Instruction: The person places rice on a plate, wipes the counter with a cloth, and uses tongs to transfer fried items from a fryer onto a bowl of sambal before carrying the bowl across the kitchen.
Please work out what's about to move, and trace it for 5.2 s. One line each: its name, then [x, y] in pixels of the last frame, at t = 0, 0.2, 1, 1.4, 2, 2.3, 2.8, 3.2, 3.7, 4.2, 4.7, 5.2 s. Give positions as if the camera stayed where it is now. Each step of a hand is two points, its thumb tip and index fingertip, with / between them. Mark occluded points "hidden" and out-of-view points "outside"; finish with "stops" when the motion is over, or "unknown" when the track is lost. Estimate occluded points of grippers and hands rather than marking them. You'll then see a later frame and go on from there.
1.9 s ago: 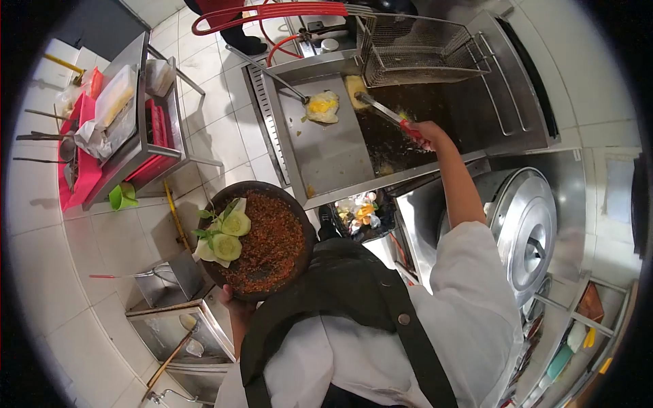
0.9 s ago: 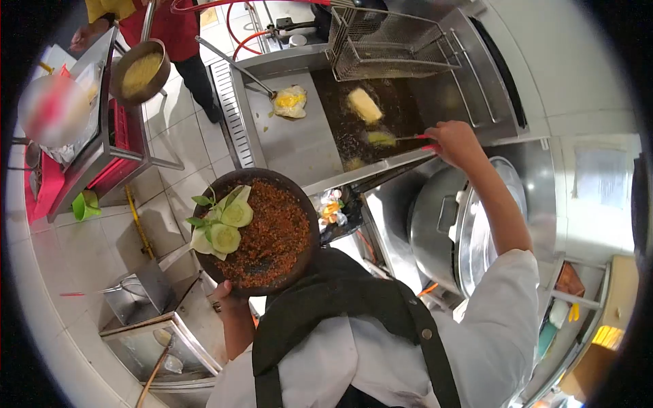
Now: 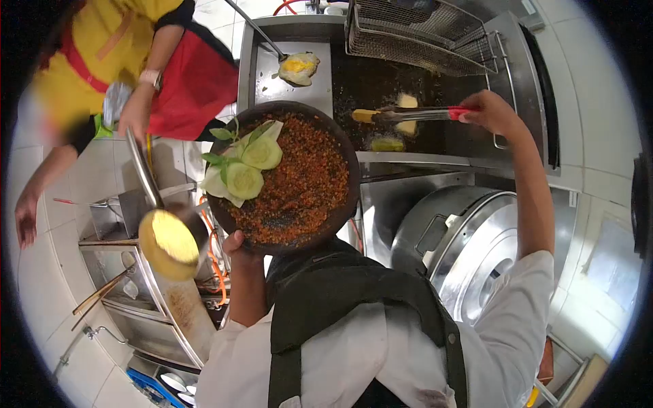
dark stone bowl of sambal with cucumber: [283, 177] [268, 177] [246, 183] [216, 203] [193, 217] [191, 216] [190, 212] [204, 200] [200, 207] [195, 223] [197, 226] [196, 231]
metal tongs with red handle: [420, 114] [433, 121] [465, 119] [440, 83] [414, 96] [345, 108] [402, 118] [399, 138] [389, 117] [337, 143] [337, 115] [368, 109]
long golden fried piece: [365, 116] [369, 117] [302, 123] [277, 127] stops
scored fried tempeh slice: hidden hidden hidden hidden [374, 79] [298, 98] [293, 99] stops
green eggplant piece: [387, 145] [387, 145] [387, 145] [387, 145] [387, 145] [387, 145] [387, 145] [380, 143] [340, 117] [290, 129] [275, 139] [286, 144]
left hand: [234, 235]/[239, 196] [227, 236]/[233, 194] [206, 253]/[216, 208] [187, 267]/[193, 234] [179, 276]/[171, 247] [177, 276]/[167, 244] [174, 272]/[165, 242] [179, 261]/[179, 228] [178, 267]/[178, 235] [179, 279]/[177, 247] [181, 283]/[179, 250] [183, 286]/[180, 255]
right hand: [464, 120]/[465, 112] [479, 132]/[480, 128] [477, 138]/[484, 128] [446, 103]/[452, 98] [444, 117]/[447, 115] [386, 122]/[387, 122] [440, 134]/[441, 118] [429, 132]/[425, 122] [431, 132]/[431, 116] [385, 158]/[376, 139] [382, 112]/[368, 94] [413, 114]/[408, 99]

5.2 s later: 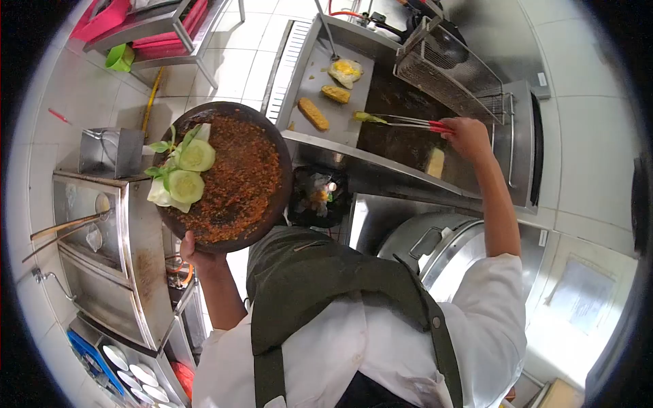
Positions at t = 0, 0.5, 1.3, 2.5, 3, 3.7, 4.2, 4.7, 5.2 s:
dark stone bowl of sambal with cucumber: [222, 177] [245, 162] [241, 176] hidden [219, 187] [217, 184] [207, 98] [233, 79] [226, 74]
metal tongs with red handle: [410, 121] [453, 142] [451, 165] [426, 153] [409, 150] [406, 136] [350, 126] [247, 83] [219, 73]
pale rectangular tofu block: [436, 163] [436, 163] [438, 159] [395, 143] [387, 138] stops
long golden fried piece: [313, 114] [313, 114] [313, 114] [313, 114] [313, 114] [313, 114] [323, 104] [215, 60] [178, 52]
green eggplant piece: [368, 117] [439, 116] stops
left hand: [187, 235]/[190, 201] [194, 219]/[204, 183] [195, 231]/[204, 196] unknown
right hand: [446, 135]/[444, 123] [466, 158]/[472, 153] [462, 174]/[470, 175] [445, 169]/[455, 170] [421, 160]/[435, 162] [434, 162]/[439, 156] [379, 162]/[383, 161] [272, 111]/[294, 100] [233, 92]/[259, 79]

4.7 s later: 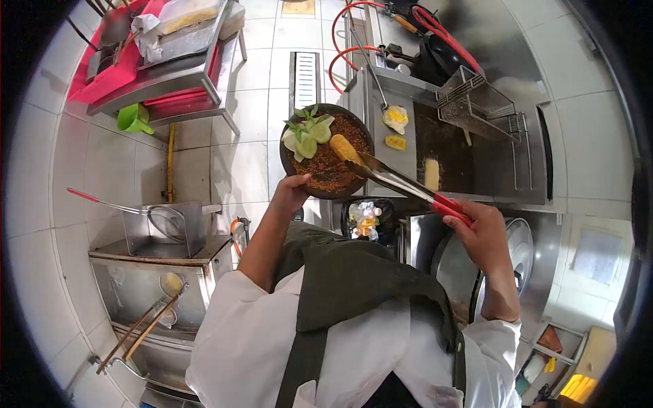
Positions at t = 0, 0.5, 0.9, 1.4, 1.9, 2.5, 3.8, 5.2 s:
dark stone bowl of sambal with cucumber: [328, 151] [328, 150] [328, 154] [326, 162] [294, 178] [307, 174] [322, 162] [321, 167]
metal tongs with red handle: [408, 187] [403, 188] [402, 196] [425, 197] [435, 152] [425, 135] [404, 151] [459, 115]
long golden fried piece: [345, 150] [333, 155] [326, 162] stops
scored fried tempeh slice: [395, 143] [395, 143] [395, 143] [395, 143] [395, 143] [395, 138] [336, 137] [343, 140]
left hand: [301, 177]/[312, 167] [301, 176]/[315, 163] [299, 180]/[313, 165] [291, 185]/[308, 171] [263, 207]/[274, 198] [274, 202]/[284, 185] [293, 189]/[306, 173] [286, 195]/[298, 177]
right hand: [451, 219]/[454, 204] [446, 219]/[452, 204] [445, 227]/[450, 211] [469, 236]/[476, 216] [460, 173]/[464, 161] [452, 145]/[454, 136] [456, 175]/[461, 158] [473, 118]/[483, 116]

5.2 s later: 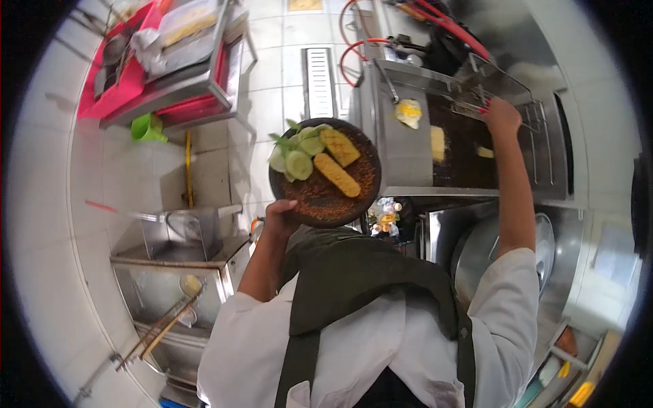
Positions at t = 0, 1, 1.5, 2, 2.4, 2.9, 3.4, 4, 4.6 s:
dark stone bowl of sambal with cucumber: [325, 172] [336, 166] [334, 165] [333, 168] [407, 213] [433, 351] [377, 404] outside outside
metal tongs with red handle: [471, 109] [403, 221] [436, 218] [500, 125] hidden hidden hidden hidden hidden
long golden fried piece: [337, 175] [347, 169] [465, 405] stops
left hand: [290, 203]/[303, 183] [301, 198]/[317, 177] [298, 198]/[316, 177] [302, 201]/[317, 178] [386, 238]/[402, 219] [433, 354]/[437, 348] outside/[391, 403] outside [451, 407]/[456, 398]
right hand: [486, 111]/[496, 109] [432, 258]/[445, 244] [468, 268]/[481, 255] [498, 142]/[509, 136] [476, 276]/[459, 258] [438, 389]/[441, 370] outside outside outside

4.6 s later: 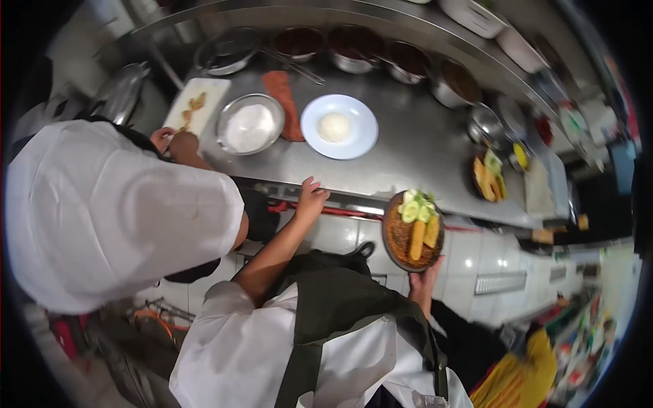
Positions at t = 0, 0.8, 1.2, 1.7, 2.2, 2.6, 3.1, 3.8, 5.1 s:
dark stone bowl of sambal with cucumber: [413, 231] [433, 133] [431, 132] [431, 132] [431, 132] [431, 132] [431, 132] [431, 132] hidden
pale blue plate with rice: [339, 126] [353, 124] [372, 118] [371, 125] [371, 125] [371, 125] [371, 125] [371, 125] hidden
small steel bowl: hidden hidden hidden hidden hidden [329, 210] [333, 189] [393, 247] [563, 277]
left hand: [326, 193]/[313, 178] [342, 150]/[324, 140] [359, 138]/[343, 126] [275, 113]/[251, 98] [316, 256]/[296, 246] [370, 294]/[352, 293] [370, 300]/[353, 303] [375, 269]/[372, 261] [545, 269]/[542, 272]
right hand: [444, 253]/[428, 239] [461, 142]/[447, 137] [441, 177]/[431, 180] [381, 183]/[380, 185] [399, 230]/[398, 231] [373, 239]/[376, 241] [341, 187]/[340, 189] [406, 247]/[404, 245] [557, 321]/[555, 320]

